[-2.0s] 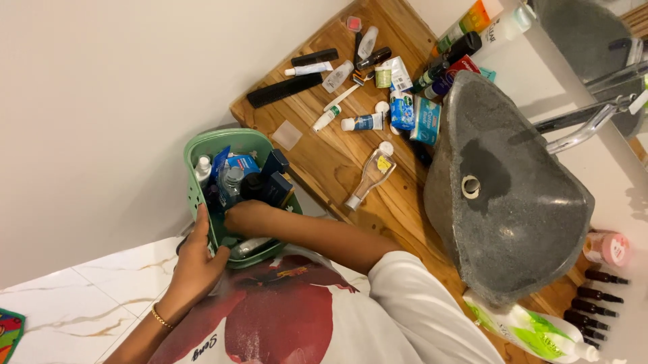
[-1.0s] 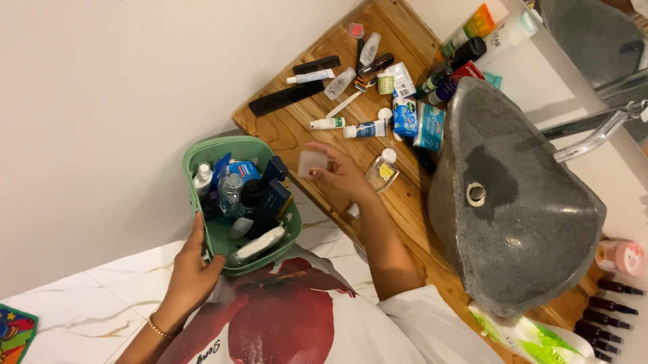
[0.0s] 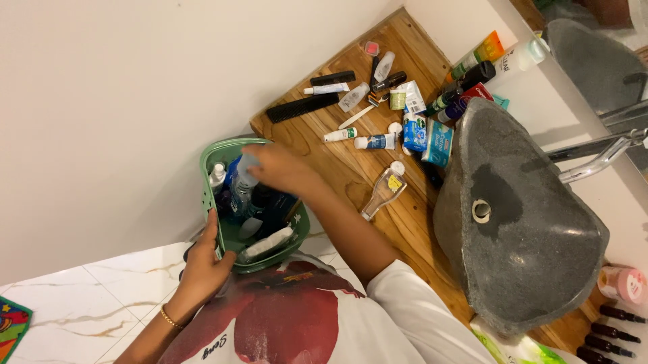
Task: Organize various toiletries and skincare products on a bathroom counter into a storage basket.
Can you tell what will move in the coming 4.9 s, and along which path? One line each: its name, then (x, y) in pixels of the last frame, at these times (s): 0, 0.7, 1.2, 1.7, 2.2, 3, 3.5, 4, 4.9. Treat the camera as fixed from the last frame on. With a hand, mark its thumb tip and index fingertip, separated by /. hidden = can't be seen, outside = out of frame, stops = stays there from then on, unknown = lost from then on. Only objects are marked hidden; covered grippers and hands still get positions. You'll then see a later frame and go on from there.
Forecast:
green plastic basket: (254, 204) (255, 207) (248, 210) (250, 212) (243, 215) (248, 221) (241, 221) (239, 219) (249, 215)
small white and green tube: (340, 134) (340, 134) (340, 134) (370, 143) (230, 213) (225, 214) (221, 214) hidden hidden
small blue tube with white cap: (376, 142) (376, 142) (376, 142) (353, 141) (214, 216) hidden hidden hidden (223, 222)
left hand: (231, 253)/(210, 208) (230, 255)/(211, 208) (223, 256)/(204, 212) (226, 257)/(206, 212) (224, 263)/(205, 221) (226, 266)/(206, 224) (220, 268)/(200, 227) (218, 264)/(202, 223) (224, 255)/(212, 216)
right hand: (250, 171)/(246, 149) (254, 159)/(252, 158) (353, 143)/(349, 129) (347, 154)/(348, 133) (223, 233)/(222, 217) (243, 253)/(235, 236) (224, 225)/(224, 215) (239, 238)/(244, 231) (376, 218)/(368, 210)

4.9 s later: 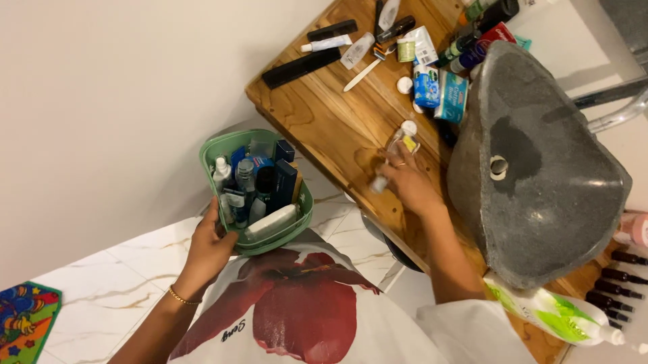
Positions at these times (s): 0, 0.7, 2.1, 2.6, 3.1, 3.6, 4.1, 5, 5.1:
green plastic basket: (255, 191) (260, 194) (256, 191) (247, 199) (237, 200) (240, 200) (252, 184) (349, 116) (350, 116)
clear bottle with yellow sticker: (396, 160) (252, 208) hidden (364, 136) stops
small frosted bottle: (357, 51) (357, 51) (236, 201) (310, 126) stops
small white toothpaste tube: (327, 43) (327, 43) (327, 43) (319, 46) (320, 73) (378, 31) outside (332, 132) (337, 144)
small brown spray bottle: (397, 28) (397, 28) (397, 28) (397, 28) (397, 28) (410, 18) (429, 3) hidden hidden
long black comb: (301, 67) (301, 67) (301, 67) (301, 67) (302, 83) (275, 92) stops
short black comb: (332, 30) (332, 30) (332, 30) (332, 30) (324, 63) (334, 65) stops
left hand: (235, 234)/(218, 195) (238, 239)/(222, 199) (236, 238)/(215, 198) (228, 243)/(204, 207) (222, 243)/(199, 210) (217, 246)/(195, 210) (201, 250)/(182, 187) (318, 170)/(301, 121) (321, 170)/(306, 122)
right hand: (388, 184)/(379, 176) (264, 205)/(248, 188) (237, 206)/(230, 191) (320, 52)/(314, 36) (335, 78)/(334, 68) (398, 35)/(388, 27) (435, 4)/outside (359, 128)/(353, 121) (362, 131)/(359, 128)

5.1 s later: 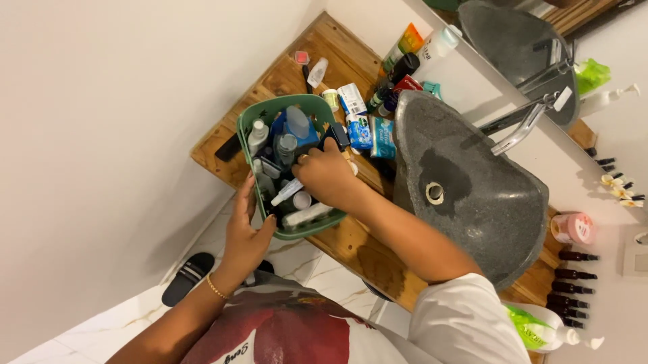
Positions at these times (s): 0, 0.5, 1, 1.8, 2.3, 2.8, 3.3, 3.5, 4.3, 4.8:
green plastic basket: (294, 165) (297, 165) (290, 170) (290, 170) (290, 170) (290, 170) (290, 170) (290, 170) (290, 170) (272, 176)
blue and white soap boxes: (358, 131) (358, 131) (356, 124) (355, 96) (345, 195) (322, 217) (303, 218) (311, 215) (413, 10) (413, 10)
left hand: (272, 217)/(252, 176) (273, 223)/(255, 183) (263, 197)/(229, 148) (235, 161)/(235, 143) (295, 224)/(287, 222) (282, 205)/(279, 206) (273, 200)/(269, 202) (274, 211)/(271, 211) (259, 163)/(235, 122) (234, 194)/(243, 190)
right hand: (307, 177)/(304, 174) (293, 192)/(291, 188) (348, 135)/(360, 116) (350, 107)/(368, 79) (352, 238)/(347, 182) (325, 234)/(321, 211) (306, 230)/(306, 206) (318, 226)/(307, 209) (340, 193)/(358, 150) (341, 124)/(334, 127)

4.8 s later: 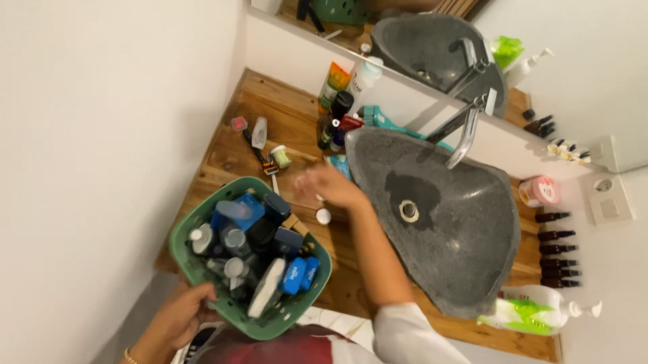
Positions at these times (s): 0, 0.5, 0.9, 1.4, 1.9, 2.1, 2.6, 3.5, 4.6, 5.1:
green plastic basket: (250, 257) (246, 170) (274, 84) (282, 84) stops
short black comb: (245, 196) (245, 196) (245, 196) (245, 196) (245, 196) (245, 196) (245, 196) (245, 196) (250, 192) (245, 183)
small pink makeup pot: (239, 123) hidden hidden hidden (332, 90) (325, 94) hidden hidden hidden hidden
black and orange razor: (258, 153) (258, 153) (258, 153) (258, 153) (258, 153) (258, 153) (263, 162) (331, 77) hidden hidden
white toothbrush: (274, 183) (274, 183) (274, 183) (274, 183) (274, 183) (274, 183) (287, 189) (283, 191) (333, 79) (336, 90)
left hand: (218, 293)/(225, 283) (214, 215)/(195, 183) (261, 112)/(244, 98) (281, 108)/(277, 100) (241, 142)/(239, 131) (247, 160)/(247, 148) (253, 174)/(265, 171) (325, 82)/(324, 75) (244, 212)/(234, 177) (241, 202)/(240, 185)
right hand: (301, 183)/(295, 186) (256, 143)/(239, 128) (265, 175)/(254, 164) (249, 187)/(250, 175) (328, 96)/(330, 78) (321, 101)/(321, 86) (296, 163)/(290, 156) (309, 197)/(304, 191) (353, 68)/(355, 58) (359, 67)/(363, 68)

